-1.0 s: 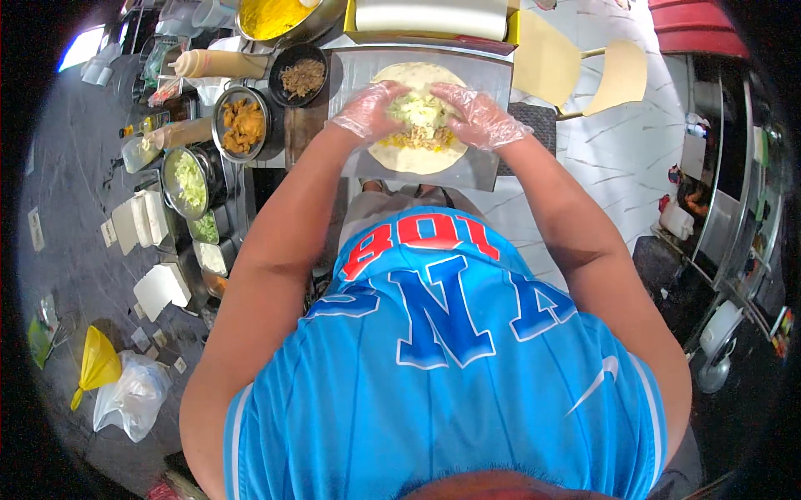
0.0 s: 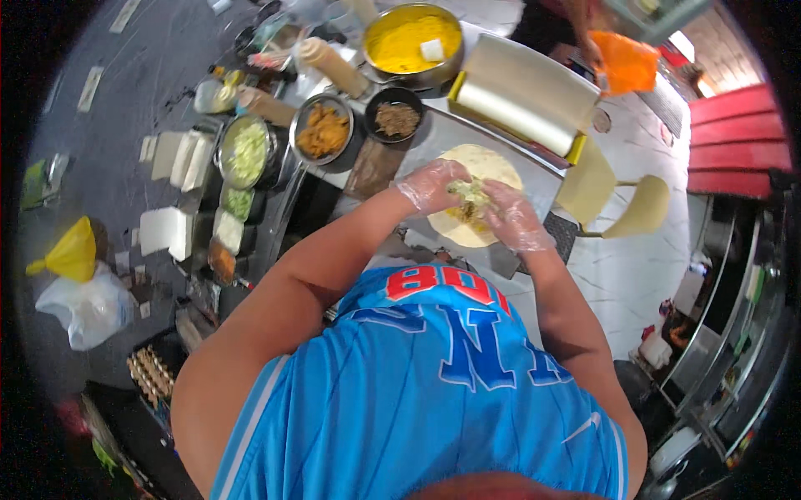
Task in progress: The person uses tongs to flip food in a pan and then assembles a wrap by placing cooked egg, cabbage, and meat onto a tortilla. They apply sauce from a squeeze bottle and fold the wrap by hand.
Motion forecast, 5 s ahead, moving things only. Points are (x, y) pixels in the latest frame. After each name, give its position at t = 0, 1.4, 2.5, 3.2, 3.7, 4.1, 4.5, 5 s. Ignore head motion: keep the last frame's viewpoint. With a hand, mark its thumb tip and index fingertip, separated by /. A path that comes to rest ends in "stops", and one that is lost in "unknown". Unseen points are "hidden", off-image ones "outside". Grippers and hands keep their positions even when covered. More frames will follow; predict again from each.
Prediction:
clump of cooked brown meat: hidden hidden (414, 120) (412, 121) (416, 113) (411, 97) (486, 179) (473, 185)
left hand: (457, 198)/(467, 180) (308, 172)/(312, 163) (313, 169)/(317, 161) (314, 170)/(318, 162) (313, 170)/(318, 162) (320, 166)/(326, 156) (379, 171)/(388, 161) (467, 195)/(474, 178)
right hand: (491, 209)/(488, 188) (398, 120)/(399, 111) (423, 124)/(423, 117) (421, 128)/(420, 119) (414, 118)/(422, 110) (407, 109)/(417, 101) (474, 188)/(483, 178) (472, 190)/(471, 189)

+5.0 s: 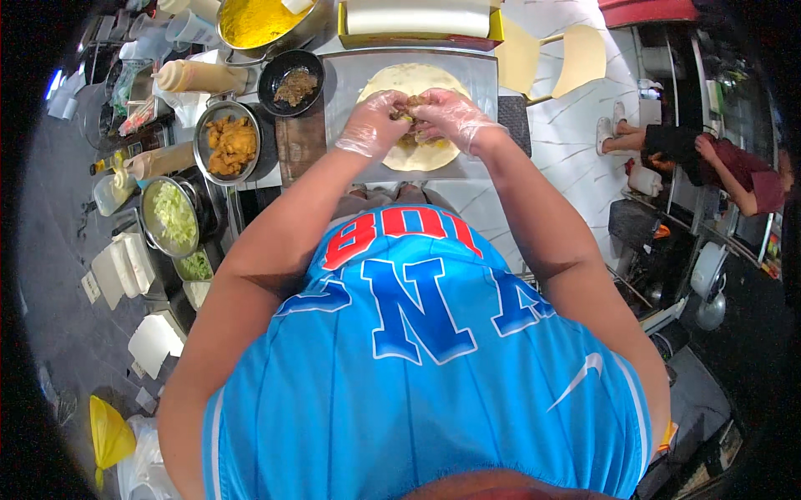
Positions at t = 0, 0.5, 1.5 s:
clump of cooked brown meat: (411, 107) (414, 112) (419, 124)
right hand: (413, 113)/(411, 113) (421, 124)/(415, 110) (430, 119)/(429, 113)

